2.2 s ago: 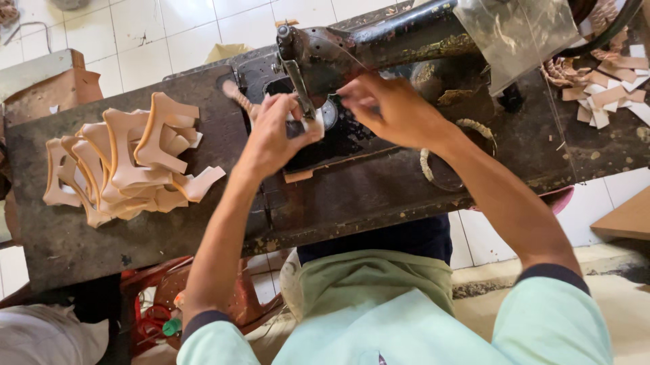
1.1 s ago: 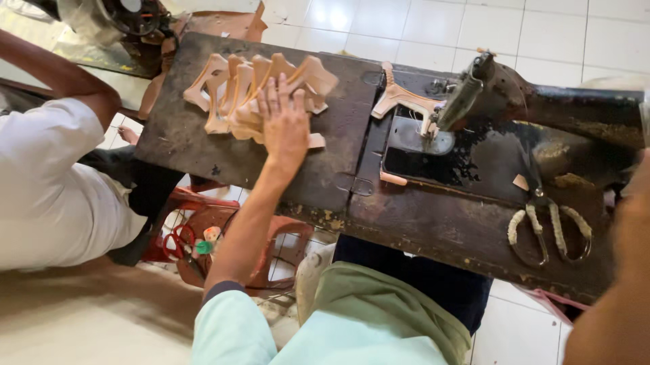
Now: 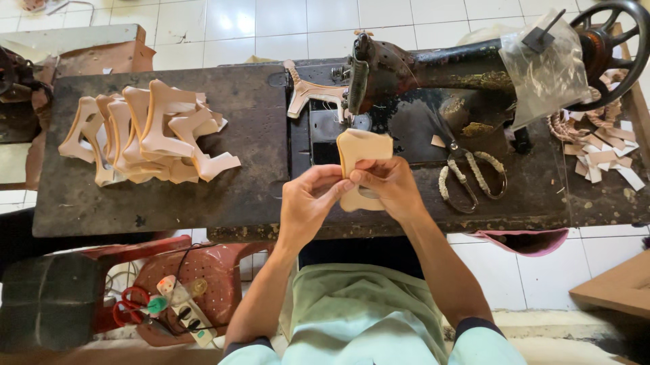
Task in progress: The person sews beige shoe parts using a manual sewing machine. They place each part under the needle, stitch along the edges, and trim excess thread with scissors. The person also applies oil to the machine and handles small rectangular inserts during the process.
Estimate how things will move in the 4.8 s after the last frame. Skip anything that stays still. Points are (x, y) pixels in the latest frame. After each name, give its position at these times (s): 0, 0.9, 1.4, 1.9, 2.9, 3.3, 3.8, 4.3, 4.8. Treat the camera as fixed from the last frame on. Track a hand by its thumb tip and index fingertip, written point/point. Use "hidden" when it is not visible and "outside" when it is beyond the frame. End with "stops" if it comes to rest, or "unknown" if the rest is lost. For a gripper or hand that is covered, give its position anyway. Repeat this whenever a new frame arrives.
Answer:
beige shoe part with braided strap: (313, 91) (313, 91) (313, 91) (313, 91) (313, 91) (313, 91) (313, 91) (300, 78) (297, 75)
plain beige shoe part: (361, 162) (357, 173) (369, 174) (371, 166) (378, 156) (376, 148) (378, 143) (368, 132) (368, 132)
scissors with wrapped handles: (462, 162) (462, 162) (462, 162) (462, 162) (462, 162) (462, 162) (458, 165) (419, 144) (410, 134)
left hand: (348, 184)/(344, 172) (344, 178)/(339, 161) (340, 164)/(340, 152) (341, 171)/(351, 152) (344, 157)/(352, 140) (343, 151)/(348, 140) (340, 143)/(337, 135) (346, 81)/(346, 71) (347, 59)/(345, 53)
right hand: (358, 174)/(358, 169) (362, 169)/(360, 163) (354, 154)/(375, 143) (360, 147)/(374, 138) (379, 110)/(381, 104) (432, 149)/(436, 133) (459, 195)/(476, 158) (404, 162)/(430, 146) (395, 154)/(416, 133)

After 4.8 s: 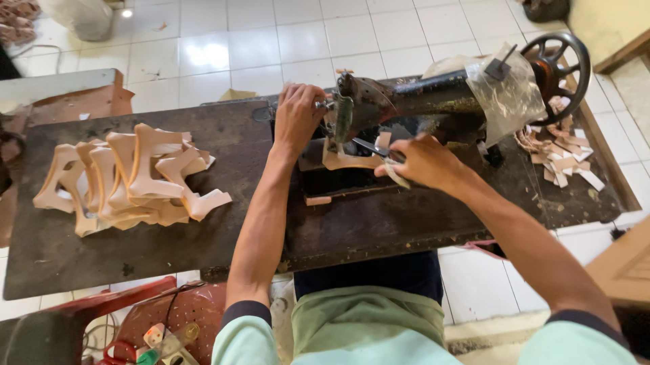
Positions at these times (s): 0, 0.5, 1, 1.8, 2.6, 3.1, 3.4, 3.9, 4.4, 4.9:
beige shoe part with braided strap: (280, 110) (277, 108) (275, 102) (279, 106) (174, 129) (174, 138) (184, 141) stops
plain beige shoe part: (354, 160) (354, 160) (354, 160) (354, 160) (354, 160) (354, 160) (354, 160) (354, 160) (358, 160) (359, 147)
pile of beige shoe parts: (127, 180) (127, 180) (127, 180) (98, 192) (75, 203) (66, 208) (62, 213) (73, 213) (94, 209) (94, 209)
scissors with wrapped handles: (391, 157) (385, 153) (424, 156) (438, 169) stops
left hand: (325, 93)/(323, 87) (319, 106)/(317, 95) (276, 100)/(274, 87) (161, 174)/(94, 149) (149, 194)/(98, 175) (134, 190)/(95, 192) (124, 189)/(84, 193) (167, 168)/(125, 164) (343, 173)/(342, 154) (336, 165)/(340, 144)
right hand: (379, 177)/(395, 155) (373, 173)/(387, 146) (421, 175)/(432, 149) (316, 105)/(317, 99) (203, 164)/(203, 147) (198, 144)/(198, 132) (212, 141)/(217, 114) (375, 178)/(380, 163) (402, 182)/(409, 159) (368, 154)/(387, 135)

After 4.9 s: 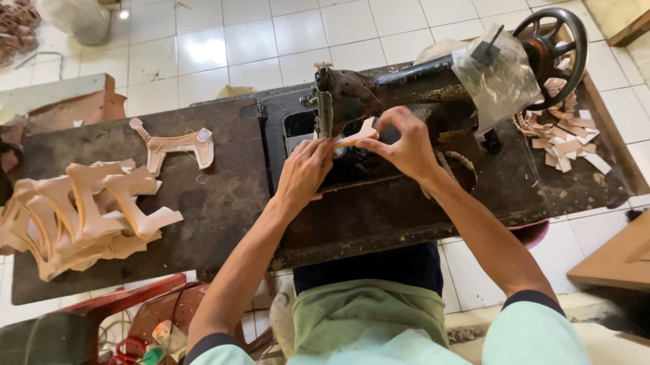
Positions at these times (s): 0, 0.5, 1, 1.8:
plain beige shoe part: (350, 139) (350, 136) (357, 136) (348, 156)
left hand: (329, 159)/(332, 137) (336, 156)/(338, 138) (350, 152)/(349, 135) (351, 173)/(356, 157)
right hand: (361, 146)/(380, 125) (346, 148)/(345, 137) (350, 149)/(351, 140) (360, 122)/(364, 127)

